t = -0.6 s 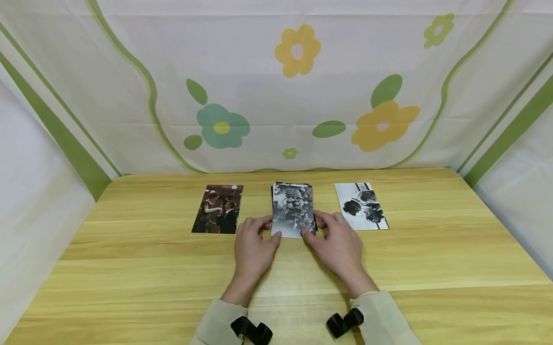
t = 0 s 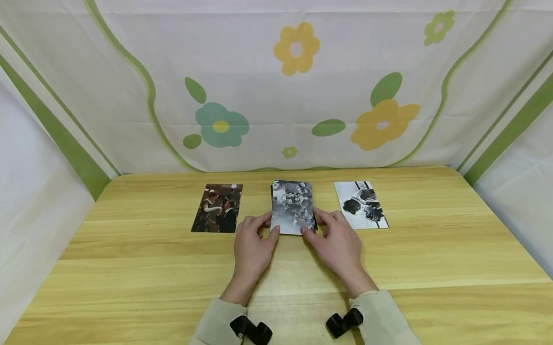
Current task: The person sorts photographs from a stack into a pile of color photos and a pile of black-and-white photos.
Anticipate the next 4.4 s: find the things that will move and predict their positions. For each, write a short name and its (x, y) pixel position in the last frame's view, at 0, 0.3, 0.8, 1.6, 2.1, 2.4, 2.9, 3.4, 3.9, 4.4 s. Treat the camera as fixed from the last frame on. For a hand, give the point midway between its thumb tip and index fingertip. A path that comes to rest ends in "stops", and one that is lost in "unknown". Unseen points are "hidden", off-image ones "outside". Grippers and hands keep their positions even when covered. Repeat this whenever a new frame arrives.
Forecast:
black-and-white crowd photo: (293, 208) (293, 205) (294, 197) (330, 196) (362, 198) (365, 203) (360, 204) stops
left hand: (274, 222) (274, 219) (270, 212) (312, 210) (346, 209) (352, 215) (351, 219) (335, 215) (272, 220) (255, 222)
right hand: (309, 218) (310, 216) (311, 208) (350, 201) (385, 201) (386, 207) (383, 210) (361, 205) (322, 211) (318, 212)

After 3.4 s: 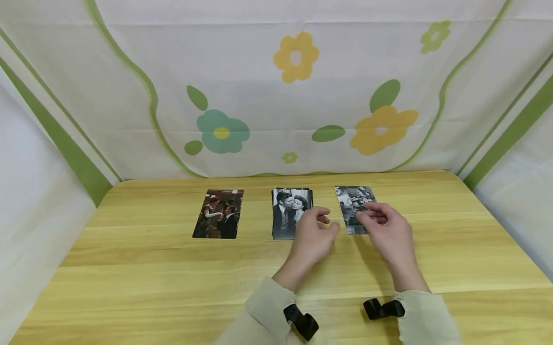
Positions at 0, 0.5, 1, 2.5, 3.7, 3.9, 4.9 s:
left hand: (335, 220) (273, 225) (256, 227) (276, 230) stops
right hand: (361, 209) (322, 216) (318, 217) (310, 226) stops

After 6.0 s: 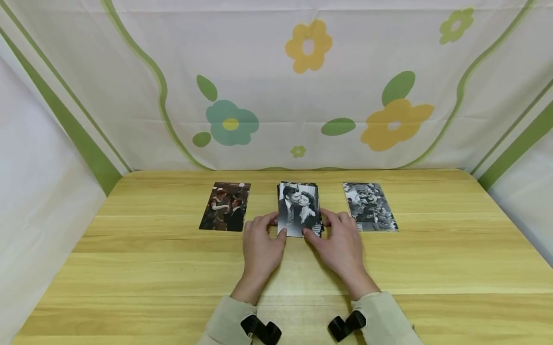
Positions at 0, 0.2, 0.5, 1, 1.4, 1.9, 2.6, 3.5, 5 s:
black-and-white couple photo: (299, 210) (299, 209) (299, 206) (299, 208) (299, 207) (297, 203) (301, 193) (358, 192) (371, 208)
left hand: (281, 224) (280, 223) (280, 224) (281, 223) (281, 221) (280, 217) (278, 206) (342, 204) (359, 216)
right hand: (314, 220) (313, 221) (315, 220) (315, 220) (314, 217) (315, 214) (319, 206) (381, 196) (395, 213)

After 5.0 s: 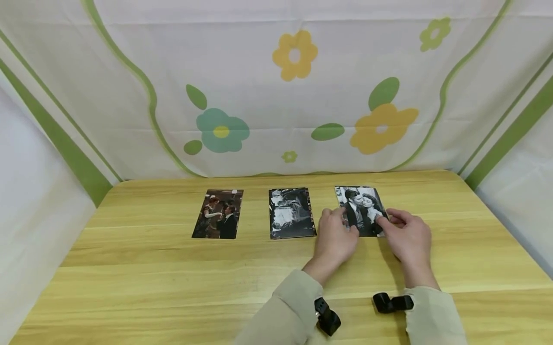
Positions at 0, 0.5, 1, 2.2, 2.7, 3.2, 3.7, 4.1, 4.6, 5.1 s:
dark black-and-white photo with white patch: (291, 213) (291, 213) (291, 213) (292, 213) (293, 211) (295, 202) (304, 202) (335, 201) (361, 202) (366, 205)
left hand: (350, 219) (309, 217) (272, 225) (275, 229) (276, 226) (275, 219) (286, 218) (322, 216) (347, 217) (353, 219)
right hand: (386, 214) (349, 208) (316, 217) (310, 224) (310, 220) (313, 212) (323, 209) (356, 205) (383, 204) (389, 208)

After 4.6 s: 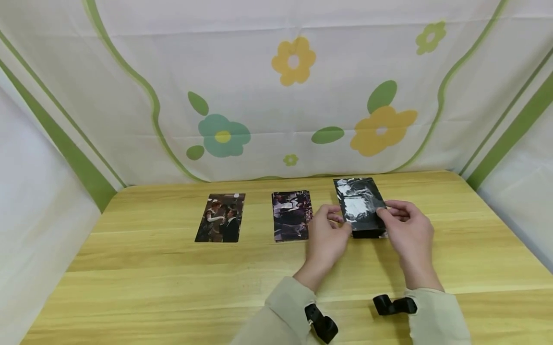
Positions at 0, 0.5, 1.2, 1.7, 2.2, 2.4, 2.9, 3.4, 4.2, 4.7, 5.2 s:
left hand: (348, 219) (354, 221) (353, 224) (353, 225) (349, 225) (334, 222) (285, 226) (266, 231) (274, 232) stops
right hand: (384, 206) (390, 210) (388, 215) (389, 215) (385, 213) (368, 210) (326, 219) (322, 222) (313, 228) stops

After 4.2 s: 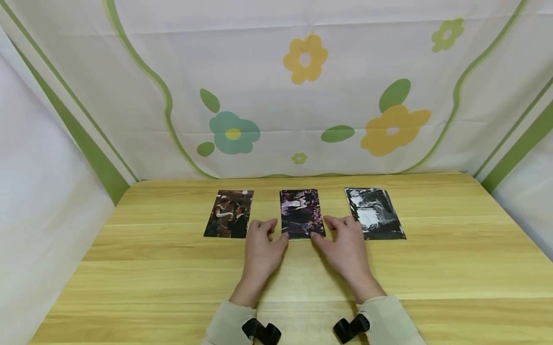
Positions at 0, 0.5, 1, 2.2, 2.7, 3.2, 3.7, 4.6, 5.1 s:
purple-toned color photo: (302, 214) (300, 214) (300, 212) (300, 206) (286, 208) (241, 207) (224, 211) (229, 214) (228, 214)
left hand: (282, 230) (283, 230) (283, 229) (281, 221) (265, 221) (219, 222) (199, 225) (208, 228) (225, 220)
right hand: (320, 227) (316, 229) (316, 229) (317, 220) (304, 225) (256, 224) (235, 227) (238, 232) (273, 221)

